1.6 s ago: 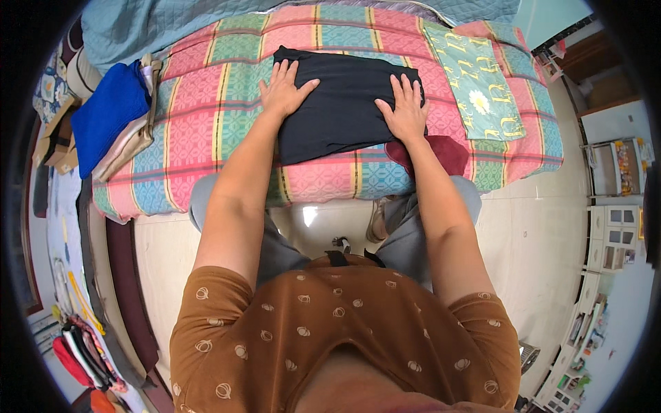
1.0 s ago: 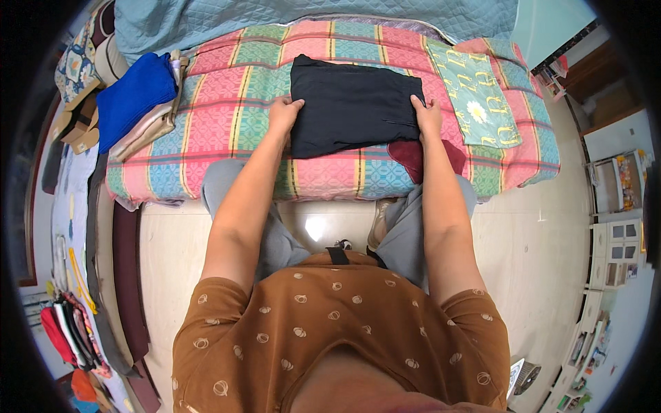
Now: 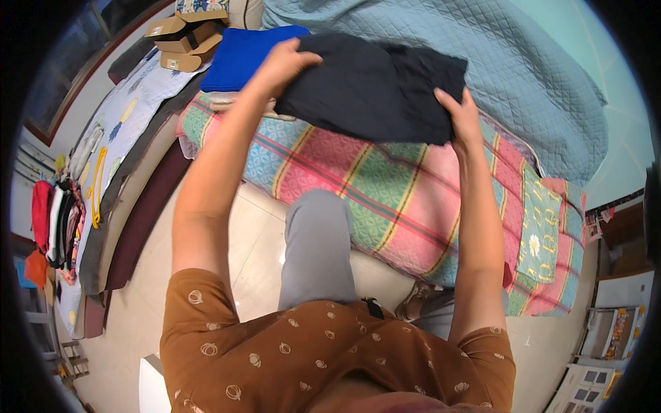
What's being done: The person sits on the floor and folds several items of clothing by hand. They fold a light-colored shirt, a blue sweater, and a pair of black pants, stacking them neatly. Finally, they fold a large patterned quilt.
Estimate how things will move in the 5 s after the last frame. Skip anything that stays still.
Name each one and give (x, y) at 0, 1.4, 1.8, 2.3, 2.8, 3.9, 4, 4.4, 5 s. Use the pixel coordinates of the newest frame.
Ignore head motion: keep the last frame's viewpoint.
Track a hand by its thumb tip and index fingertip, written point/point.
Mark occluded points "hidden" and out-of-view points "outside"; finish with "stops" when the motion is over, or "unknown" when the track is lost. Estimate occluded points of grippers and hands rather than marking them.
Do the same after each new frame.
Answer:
black pants: (372, 90) (290, 53) stops
teal patterned cloth with yellow backing: (539, 229) (539, 229) (538, 232) (504, 227) (455, 211) (475, 216) (475, 211) (470, 210) (501, 210)
left hand: (320, 56)/(316, 52) (386, 121)/(385, 98) (431, 224)/(430, 209) (473, 201)/(469, 202) (442, 170)/(445, 154) (460, 175)/(464, 180) (443, 151)/(448, 151) (382, 106)/(386, 106) (469, 212)/(481, 196)
right hand: (437, 91)/(441, 79) (451, 198)/(464, 183) (517, 248)/(524, 245) (463, 223)/(459, 216) (500, 212)/(501, 213) (512, 205)/(510, 206) (529, 209)/(527, 210) (548, 226)/(548, 225) (476, 220)/(481, 207)

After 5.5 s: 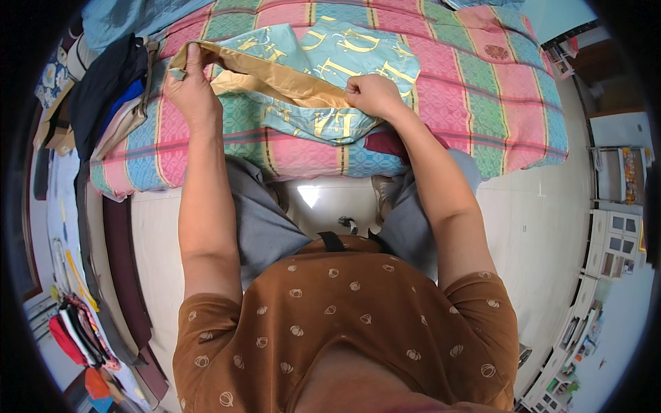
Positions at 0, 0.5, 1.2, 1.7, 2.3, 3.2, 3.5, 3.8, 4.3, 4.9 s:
teal patterned cloth with yellow backing: (310, 81) (290, 91) outside (322, 35) outside (365, 27) (356, 49) (351, 63) (365, 64) (365, 64)
left hand: (192, 46)/(199, 42) (134, 82)/(140, 76) unknown
right hand: (347, 99)/(354, 98) (358, 90)/(358, 84) (555, 23)/(545, 3) (576, 62)/(572, 50) unknown

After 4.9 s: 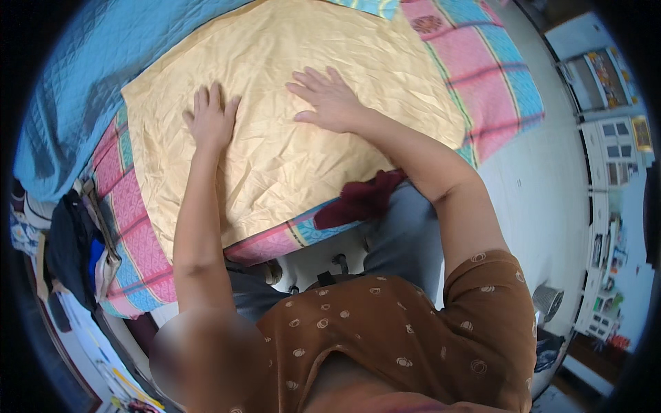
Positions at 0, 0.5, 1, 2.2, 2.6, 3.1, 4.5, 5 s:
teal patterned cloth with yellow backing: (284, 114) (284, 114) (284, 114) (276, 132) (296, 133) (296, 133) (278, 119) (299, 118)
small maroon cloth: (359, 200) (359, 200) (367, 188) (491, 42) stops
left hand: (237, 100)/(216, 84) (244, 140)/(222, 122) (266, 168)/(243, 146) (173, 247)/(171, 250) (214, 206)/(206, 202) (253, 189)/(227, 168) (192, 175)/(185, 177) (184, 182)/(179, 184)
right hand: (297, 116)/(291, 83) (446, 116)/(451, 106) (376, 184)/(361, 165) (463, 112)/(469, 107) (418, 117)/(425, 94) (404, 114)/(419, 89) (408, 119)/(426, 101) (424, 114)/(447, 105)

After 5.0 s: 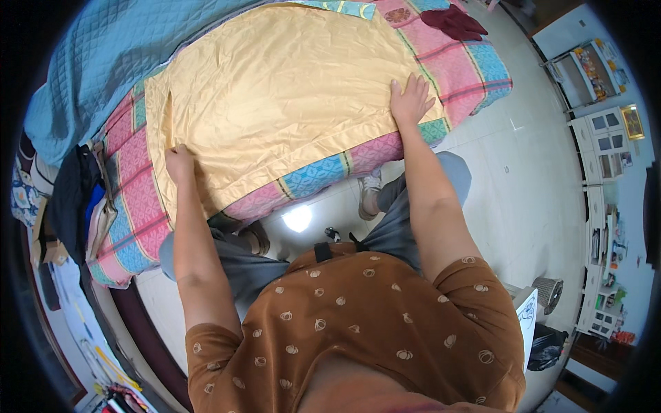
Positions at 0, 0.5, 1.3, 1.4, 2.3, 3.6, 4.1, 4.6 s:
teal patterned cloth with yellow backing: (287, 95) (266, 95) (266, 95) (266, 95) (263, 104) (286, 112) (291, 112) (283, 121)
left hand: (184, 145)/(179, 149) (250, 141)/(233, 125) (186, 130)/(188, 128) (186, 122)/(190, 121) (147, 95)/(141, 96) (150, 200)/(159, 194) (159, 212)/(148, 207) (174, 220)/(165, 216)
right hand: (393, 83)/(414, 75) (272, 141)/(271, 112) (329, 56)/(328, 53) (337, 43)/(334, 43) outside (411, 87)/(413, 79) (435, 97)/(436, 84) (429, 101)/(433, 90)

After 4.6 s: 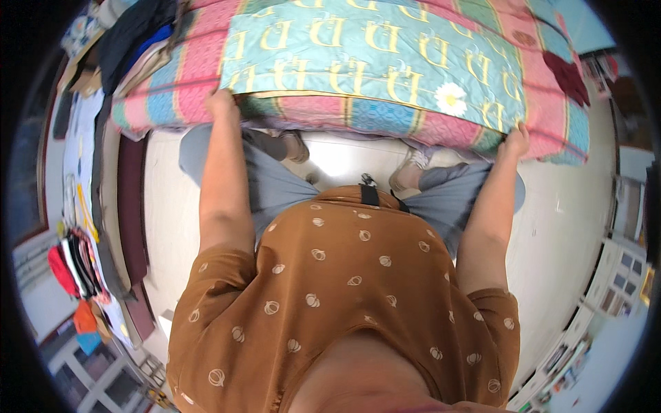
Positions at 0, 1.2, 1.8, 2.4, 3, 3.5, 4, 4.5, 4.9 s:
teal patterned cloth with yellow backing: (377, 57) (368, 52) (377, 52) (386, 51) (387, 34) outside (379, 34) (382, 42) (382, 42)
left hand: (221, 91)/(214, 84) (234, 90)/(235, 91) (228, 87)/(231, 84) (228, 81)/(231, 79) (186, 9)/(177, 5) (189, 7)/(185, 0) (222, 65)/(221, 66) (340, 14)/outside (351, 25)/(336, 5)
right hand: (509, 123)/(517, 118) (516, 128)/(513, 129) (523, 134)/(517, 127) (519, 120)/(515, 119) (576, 78)/(572, 72) (559, 73)/(552, 64) (520, 104)/(515, 103) (436, 34)/(450, 23) (406, 26)/(417, 8)

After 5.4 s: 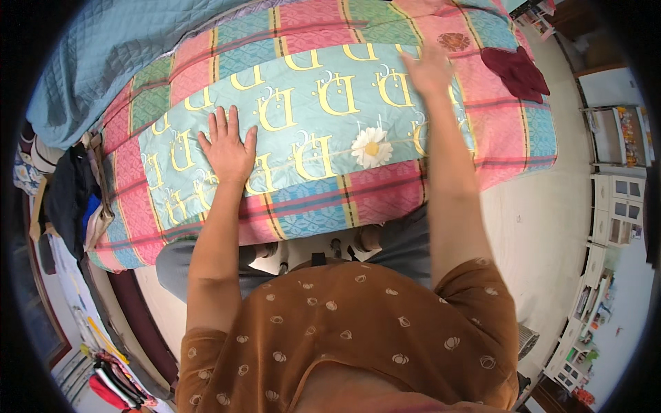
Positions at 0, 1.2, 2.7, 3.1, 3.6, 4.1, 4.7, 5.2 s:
teal patterned cloth with yellow backing: (305, 119) (305, 119) (287, 109) (296, 106) (290, 111) (327, 98) (346, 95) (364, 91)
left hand: (252, 129)/(231, 108) (244, 105)/(217, 89) (176, 208)/(173, 206) (170, 202)/(175, 201) (155, 205)/(152, 197) (299, 160)/(294, 151) (295, 206)/(291, 194) (315, 184)/(306, 156)
right hand: (394, 59)/(417, 43) (380, 116)/(391, 91) (333, 115)/(350, 87) unknown

